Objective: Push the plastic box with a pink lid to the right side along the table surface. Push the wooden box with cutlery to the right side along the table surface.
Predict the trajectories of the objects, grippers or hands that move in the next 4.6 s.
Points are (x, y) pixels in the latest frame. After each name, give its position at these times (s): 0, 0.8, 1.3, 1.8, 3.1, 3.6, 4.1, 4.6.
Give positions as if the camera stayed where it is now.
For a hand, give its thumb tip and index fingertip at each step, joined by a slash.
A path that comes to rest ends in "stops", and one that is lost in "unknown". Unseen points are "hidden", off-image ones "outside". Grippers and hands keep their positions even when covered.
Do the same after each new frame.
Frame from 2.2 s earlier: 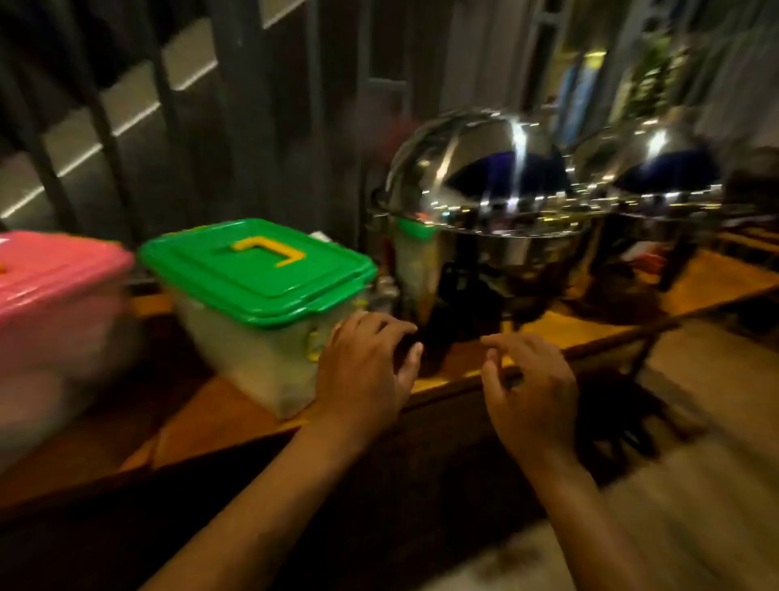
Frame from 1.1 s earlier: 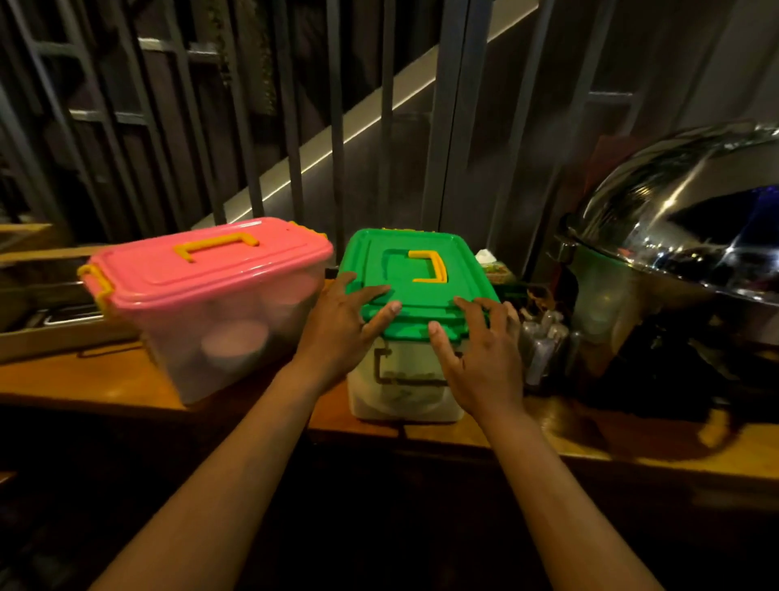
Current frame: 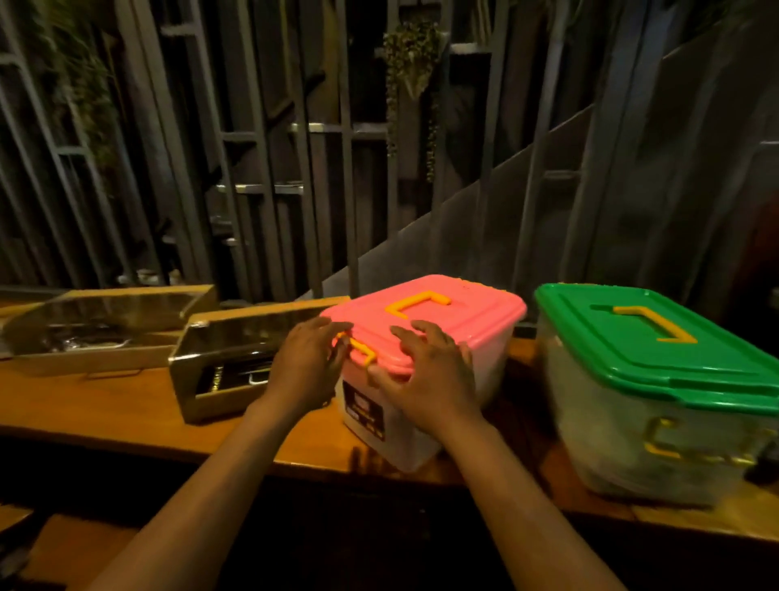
plastic box with pink lid: (424, 362) (464, 369) (467, 368) (510, 368) stops
wooden box with black chopsticks: (243, 359) (243, 359) (243, 359) (243, 359) (288, 362) (313, 375) (349, 370) (351, 374)
left hand: (343, 340)/(347, 326) (431, 335)/(407, 324) (443, 337)/(423, 326) (290, 360)/(279, 325) (196, 322)/(192, 315) (241, 348)/(235, 352) (286, 364)/(256, 379) (258, 373)/(250, 368)
right hand: (373, 363)/(391, 328) (502, 387)/(510, 344) (518, 386)/(526, 350) (353, 383)/(361, 337) (190, 384)/(225, 346) (271, 404)/(284, 357) (359, 408)/(357, 356) (343, 417)/(346, 357)

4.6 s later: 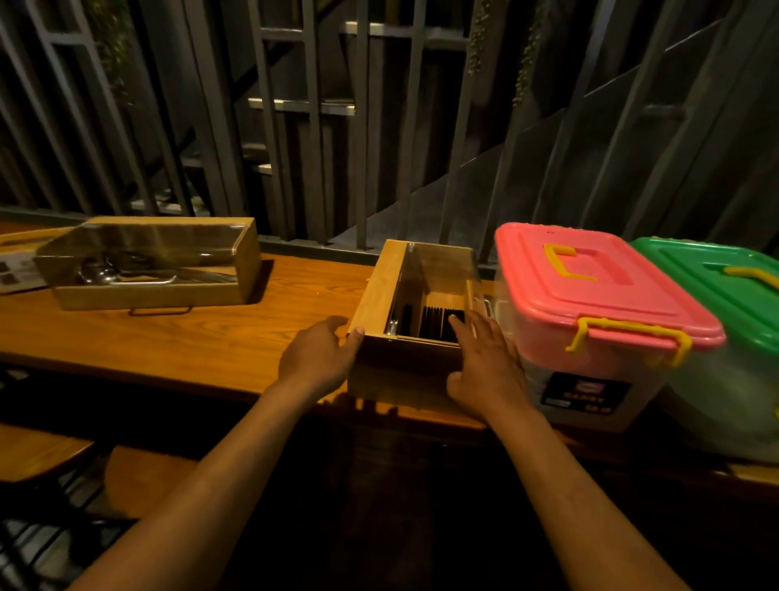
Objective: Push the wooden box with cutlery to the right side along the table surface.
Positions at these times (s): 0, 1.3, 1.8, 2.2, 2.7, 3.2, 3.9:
wooden box with black chopsticks: (420, 323) hidden (479, 335) stops
wooden box with metal spoons: (152, 262) (167, 260) (178, 269) (158, 272) (172, 276) (240, 296) (319, 307)
left hand: (361, 323)/(342, 315) (25, 249)/(22, 232) (41, 249)/(51, 246) (22, 235)/(28, 230) (58, 252)/(77, 252) (135, 271)/(145, 267) (232, 286)/(232, 283)
right hand: (456, 372)/(455, 309) (87, 258)/(96, 232) (124, 246)/(137, 238) (41, 271)/(88, 245) (84, 282)/(124, 250) (154, 304)/(195, 268) (252, 321)/(295, 284)

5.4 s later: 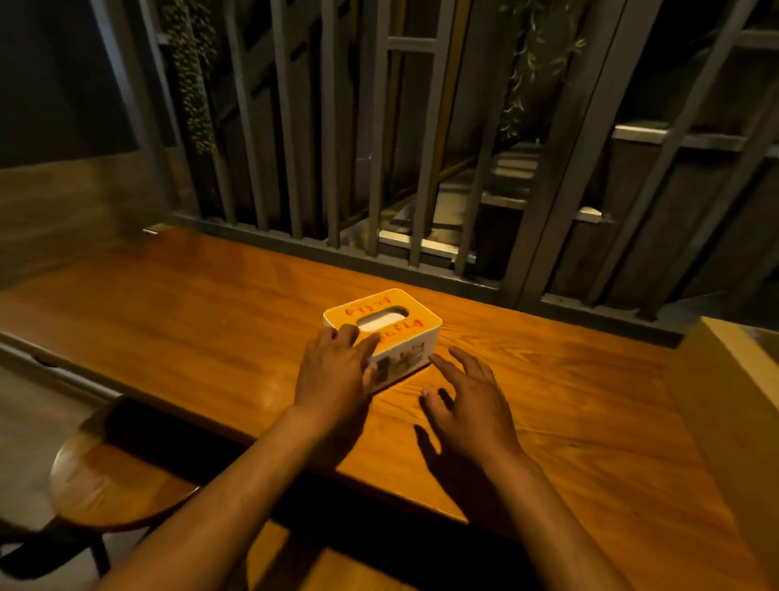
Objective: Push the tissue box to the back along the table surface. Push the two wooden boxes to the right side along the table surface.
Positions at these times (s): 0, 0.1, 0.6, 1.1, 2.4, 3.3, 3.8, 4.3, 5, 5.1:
wooden box with metal spoons: (736, 420) (736, 420) (736, 420) (736, 420) (736, 420) outside outside outside (753, 393) (753, 393)
yellow and white tissue box: (385, 339) (399, 345) (468, 385) (670, 453) (628, 327) (635, 330) stops
left hand: (375, 362)/(377, 329) (392, 365)/(397, 340) (449, 383)/(439, 352) (682, 482)/(659, 425) (607, 364)/(613, 311) outside outside outside/(770, 380) outside outside
right hand: (424, 387)/(432, 346) (423, 392)/(429, 344) (473, 428)/(495, 393) (746, 506)/(743, 483) (676, 333)/(682, 301) outside outside outside outside outside

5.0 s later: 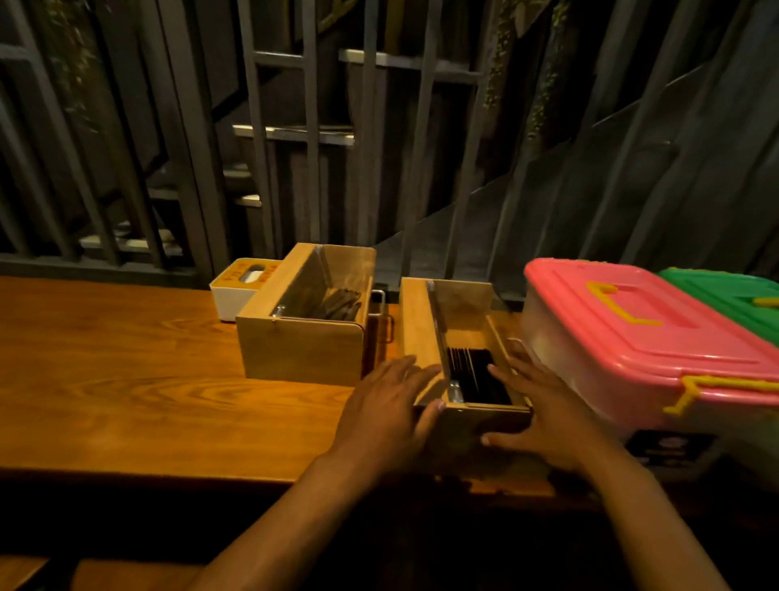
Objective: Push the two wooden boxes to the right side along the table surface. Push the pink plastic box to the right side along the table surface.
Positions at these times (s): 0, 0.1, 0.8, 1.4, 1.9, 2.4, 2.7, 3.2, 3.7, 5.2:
plastic box with pink lid: (645, 366) (645, 366) (645, 366) (645, 366) (645, 366) (645, 366) (592, 364) (552, 361) (542, 346) (555, 306)
wooden box with black chopsticks: (469, 372) (464, 371) (440, 348) (435, 322) stops
left hand: (439, 396)/(436, 357) (454, 408)/(451, 366) (426, 374)/(422, 341) (417, 333)/(414, 304) (416, 334)/(414, 305) (515, 332)/(509, 300) (676, 365)/(651, 325) (727, 379)/(667, 337) (673, 347)/(625, 313) (604, 327)/(580, 286)
right hand: (481, 438)/(487, 362) (486, 435)/(490, 360) (457, 389)/(461, 332) (443, 352)/(450, 303) (445, 353)/(454, 305) (601, 311)/(598, 280) (716, 364)/(707, 339) (739, 413)/(703, 341) (671, 379)/(663, 317) (644, 347)/(644, 299)

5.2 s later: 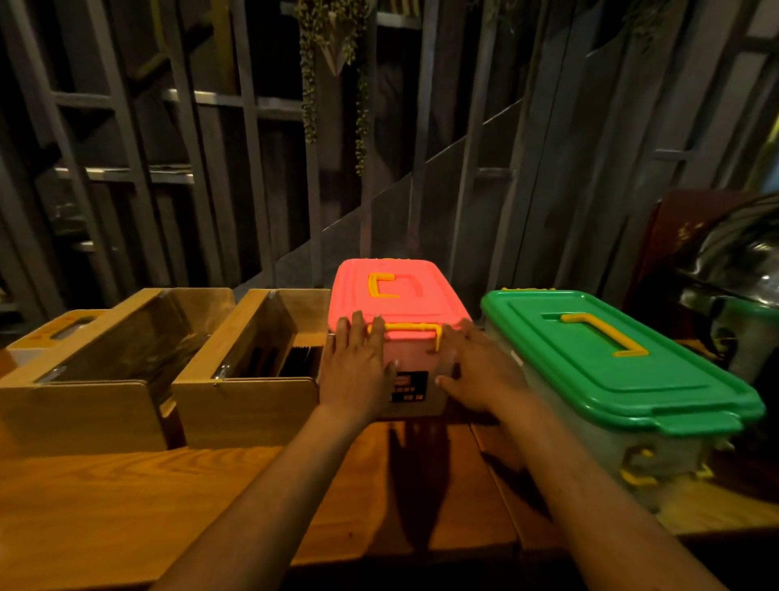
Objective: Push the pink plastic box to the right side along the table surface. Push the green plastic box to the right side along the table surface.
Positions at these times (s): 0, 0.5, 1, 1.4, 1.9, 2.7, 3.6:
plastic box with green lid: (611, 390) (611, 390) (612, 400) (582, 394) (553, 375) (517, 336) (524, 332)
left hand: (397, 360)/(376, 318) (586, 402)/(559, 364) (682, 442)/(627, 383) (655, 429)/(589, 376) (601, 367)/(545, 343) (547, 316)/(506, 302) (577, 358)/(549, 320)
right hand: (436, 378)/(442, 326) (659, 393)/(656, 359) (723, 449)/(666, 361) (658, 430)/(638, 360) (612, 403)/(603, 339) (557, 349)/(555, 304) (590, 376)/(601, 317)

